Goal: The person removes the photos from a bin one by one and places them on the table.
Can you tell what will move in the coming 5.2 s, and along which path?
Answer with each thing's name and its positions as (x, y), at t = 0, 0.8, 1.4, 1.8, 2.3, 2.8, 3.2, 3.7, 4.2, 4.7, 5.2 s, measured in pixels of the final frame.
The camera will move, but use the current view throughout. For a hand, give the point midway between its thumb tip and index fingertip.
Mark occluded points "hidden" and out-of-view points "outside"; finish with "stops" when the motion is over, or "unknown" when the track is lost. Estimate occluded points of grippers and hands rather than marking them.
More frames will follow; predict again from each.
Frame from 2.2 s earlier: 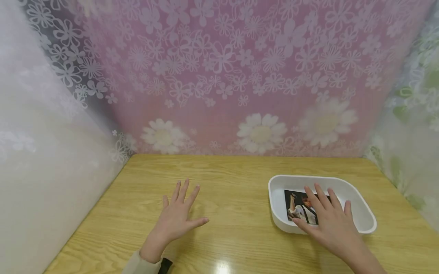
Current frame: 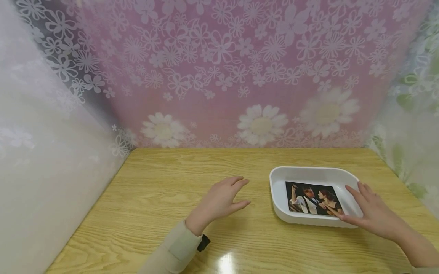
photo of a couple: (313, 199) (313, 199) (312, 208) (311, 208) (312, 208) (311, 208) (311, 208) (312, 206) (314, 201) (309, 168) (265, 156)
left hand: (254, 190) (305, 191) (303, 206) (302, 207) (300, 207) (300, 206) (300, 204) (305, 198) (307, 193) (296, 170) (258, 156)
right hand: (347, 198) (345, 203) (344, 207) (344, 207) (343, 208) (343, 207) stops

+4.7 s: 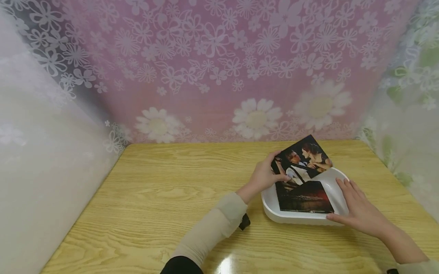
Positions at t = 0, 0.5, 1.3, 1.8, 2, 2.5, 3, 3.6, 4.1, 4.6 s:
photo of a couple: (302, 161) (259, 150) (231, 157) (229, 177) stops
left hand: (290, 163) (253, 150) (230, 164) (229, 179) (230, 182) (230, 185) (235, 180) (268, 170) (299, 178) (300, 186)

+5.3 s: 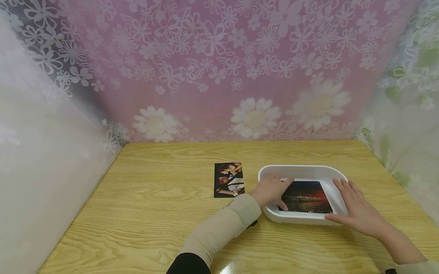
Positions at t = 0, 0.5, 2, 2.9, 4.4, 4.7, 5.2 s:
dark red photo of a ship at night: (303, 197) (304, 198) (310, 199) (299, 168) (196, 175) (196, 176) (193, 180)
left hand: (296, 194) (296, 195) (301, 194) (284, 167) (196, 177) (194, 179) (191, 184)

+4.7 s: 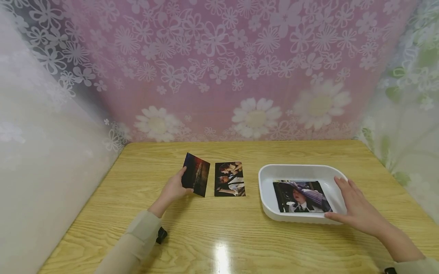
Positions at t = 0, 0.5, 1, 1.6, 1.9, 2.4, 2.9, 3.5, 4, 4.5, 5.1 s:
left hand: (195, 178) (192, 183) (191, 186) (199, 182) (222, 177) (264, 172) (296, 186) (300, 195) (297, 198) (295, 198) (299, 196)

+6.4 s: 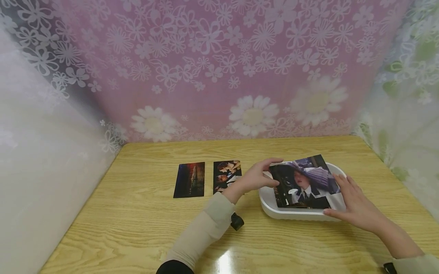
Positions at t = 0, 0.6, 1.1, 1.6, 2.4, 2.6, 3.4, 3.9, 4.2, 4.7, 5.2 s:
photo of a woman in a purple hat: (304, 177) (272, 171) (227, 170) (166, 174) (155, 180) stops
left hand: (286, 171) (259, 173) (220, 175) (163, 180) (151, 186) (152, 188) (152, 190) (185, 178) (220, 173) (271, 177) (293, 183)

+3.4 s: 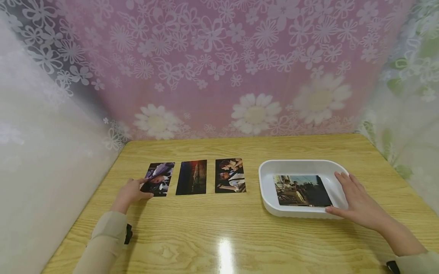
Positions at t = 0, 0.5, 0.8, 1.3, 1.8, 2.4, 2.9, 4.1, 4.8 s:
left hand: (155, 187) (187, 175) (222, 171) (272, 175) (295, 181) (293, 187) (293, 190) (302, 192) (298, 187)

